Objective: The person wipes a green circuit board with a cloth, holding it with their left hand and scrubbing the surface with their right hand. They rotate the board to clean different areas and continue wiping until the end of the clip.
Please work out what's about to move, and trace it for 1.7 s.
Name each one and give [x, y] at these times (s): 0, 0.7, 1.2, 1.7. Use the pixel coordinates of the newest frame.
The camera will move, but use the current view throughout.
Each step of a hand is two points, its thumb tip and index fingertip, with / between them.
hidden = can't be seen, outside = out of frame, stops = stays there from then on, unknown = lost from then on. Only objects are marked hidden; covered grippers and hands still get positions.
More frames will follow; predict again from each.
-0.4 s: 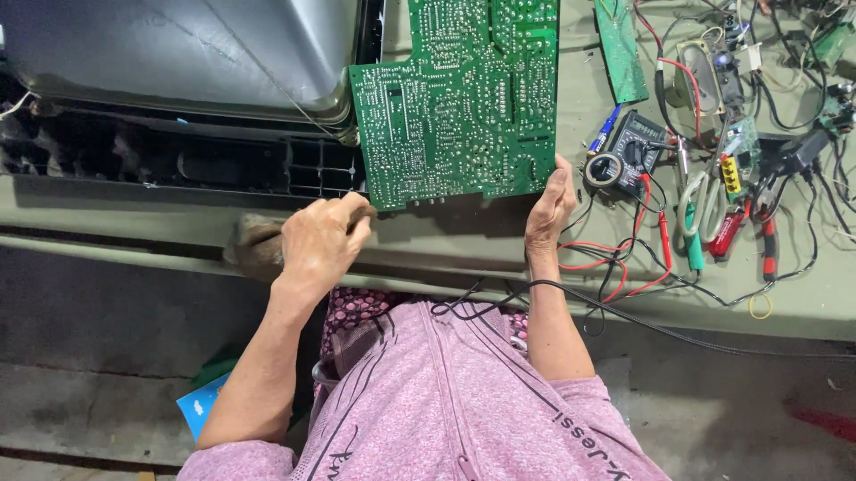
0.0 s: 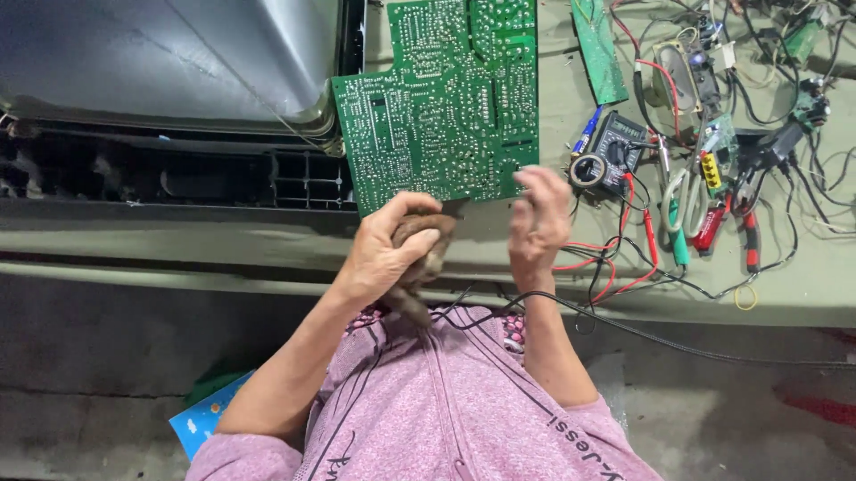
brown cloth: [419, 257] [498, 235] [549, 222] [555, 227]
left hand: [437, 240]/[443, 208] [495, 250]/[481, 209] [487, 250]/[496, 232] [422, 243]/[432, 228]
right hand: [521, 203]/[518, 172] [524, 211]/[504, 196] [564, 199]/[584, 161] [554, 179]/[569, 156]

